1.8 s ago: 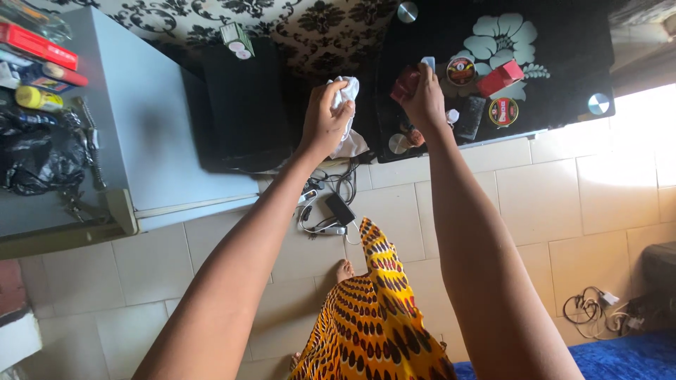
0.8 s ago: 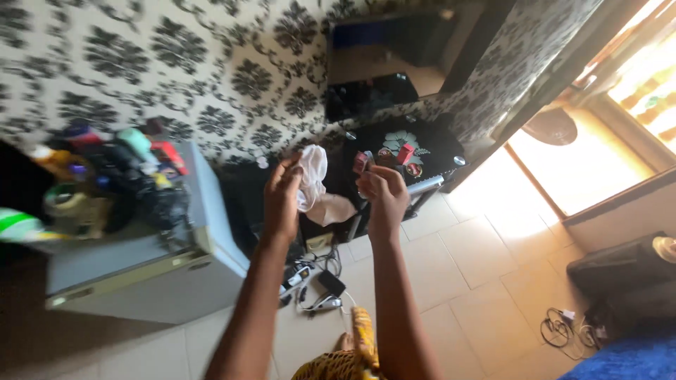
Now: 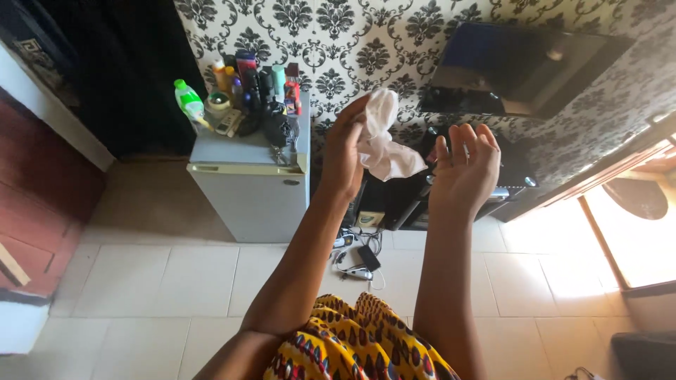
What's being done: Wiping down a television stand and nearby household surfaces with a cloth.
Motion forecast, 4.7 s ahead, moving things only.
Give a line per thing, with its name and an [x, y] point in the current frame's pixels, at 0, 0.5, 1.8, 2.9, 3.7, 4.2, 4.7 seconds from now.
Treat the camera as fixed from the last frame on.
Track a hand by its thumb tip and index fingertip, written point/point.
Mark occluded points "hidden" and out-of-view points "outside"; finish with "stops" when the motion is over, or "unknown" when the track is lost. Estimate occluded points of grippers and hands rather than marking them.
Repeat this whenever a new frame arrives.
white cloth: [383, 139] [427, 147] [375, 149] [369, 105] [349, 149] [371, 132] [389, 127]
small dark green box: [352, 130] [352, 130] [355, 133] hidden hidden [353, 147] [361, 148]
left hand: [360, 121]/[371, 98] [397, 136]/[407, 121] [359, 144]/[343, 123] [376, 131]/[377, 116] [342, 124]/[378, 130] [344, 116]/[370, 129] [336, 134]/[356, 119]
right hand: [484, 141]/[484, 128] [413, 160]/[418, 141] [375, 148]/[374, 144] [370, 112]/[375, 96] [351, 174]/[357, 144] [366, 152]/[361, 151] [377, 151]/[373, 143]

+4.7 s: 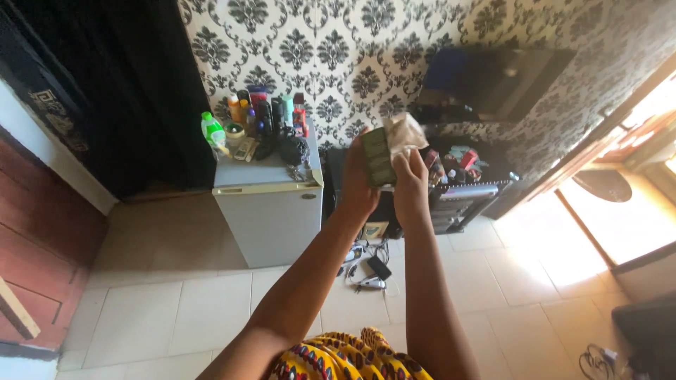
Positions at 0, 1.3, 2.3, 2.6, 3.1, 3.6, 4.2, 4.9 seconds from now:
white cloth: [406, 134] [379, 203] [377, 184] [399, 179] [401, 149] [427, 173] [457, 186] [487, 171]
small dark green box: [378, 157] [358, 158] [370, 148] [359, 144] [409, 179] [462, 181] [525, 177] [509, 172]
left hand: [356, 147]/[371, 132] [329, 151]/[357, 146] [342, 141]/[369, 137] [350, 137]/[339, 121] [410, 172]/[417, 160] [439, 174]/[442, 184] [456, 185]/[454, 183] [489, 169]/[487, 168]
right hand: [397, 156]/[392, 150] [383, 183]/[401, 154] [386, 166]/[392, 157] [420, 165]/[418, 153] [423, 171]/[422, 162] [459, 185]/[472, 171] [519, 181]/[535, 169] [512, 175]/[520, 170]

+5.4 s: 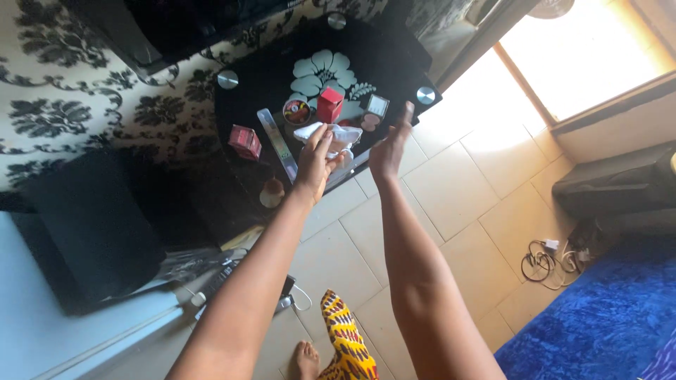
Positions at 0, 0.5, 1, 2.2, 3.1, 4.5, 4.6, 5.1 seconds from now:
white cloth: [333, 138] [275, 165] [148, 241] [155, 194] [117, 175] hidden hidden [72, 166]
left hand: [328, 133]/[330, 123] [259, 152]/[279, 137] [100, 261]/[99, 256] [46, 267]/[56, 257] [45, 259]/[51, 251] [70, 234]/[39, 242] [72, 233]/[42, 241] [85, 230]/[60, 229]
right hand: [385, 138]/[408, 102] [276, 171]/[279, 145] [160, 243]/[156, 225] [166, 206]/[166, 191] [131, 200]/[121, 183] unknown

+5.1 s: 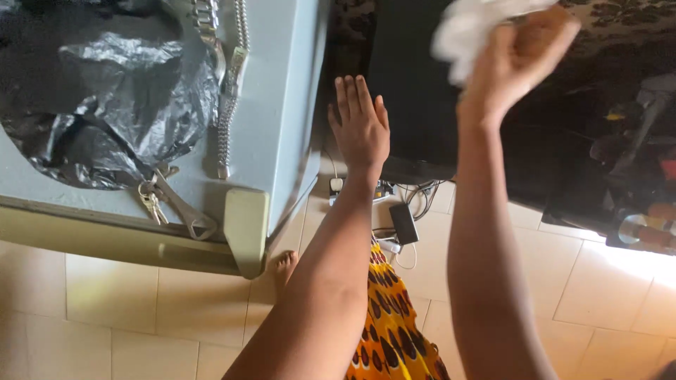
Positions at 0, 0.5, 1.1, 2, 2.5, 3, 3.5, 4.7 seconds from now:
white cloth: [475, 30] [446, 44] [467, 102] [464, 200] [459, 105] [471, 114] [471, 91] [443, 174]
left hand: [379, 97]/[360, 74] [375, 107]/[359, 88] [382, 95]/[366, 72] [489, 76]/[486, 71] [498, 84]/[492, 75] [494, 83]/[489, 75] [506, 74]/[496, 73] [491, 76]/[474, 79]
right hand: [502, 26]/[531, 8] [405, 57]/[410, 26] [472, 112]/[471, 119] [497, 168]/[499, 165] [462, 93]/[478, 77] [452, 104]/[465, 94] [447, 135]/[459, 131] [463, 166]/[467, 176]

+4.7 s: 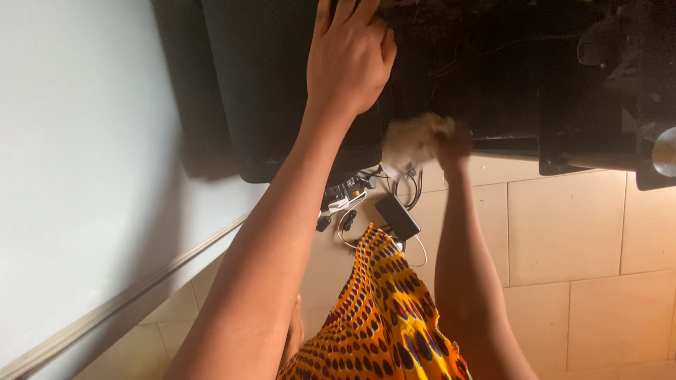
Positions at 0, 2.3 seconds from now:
white cloth: [412, 142] [351, 202]
right hand: [430, 128]/[439, 137] [352, 199]/[355, 190]

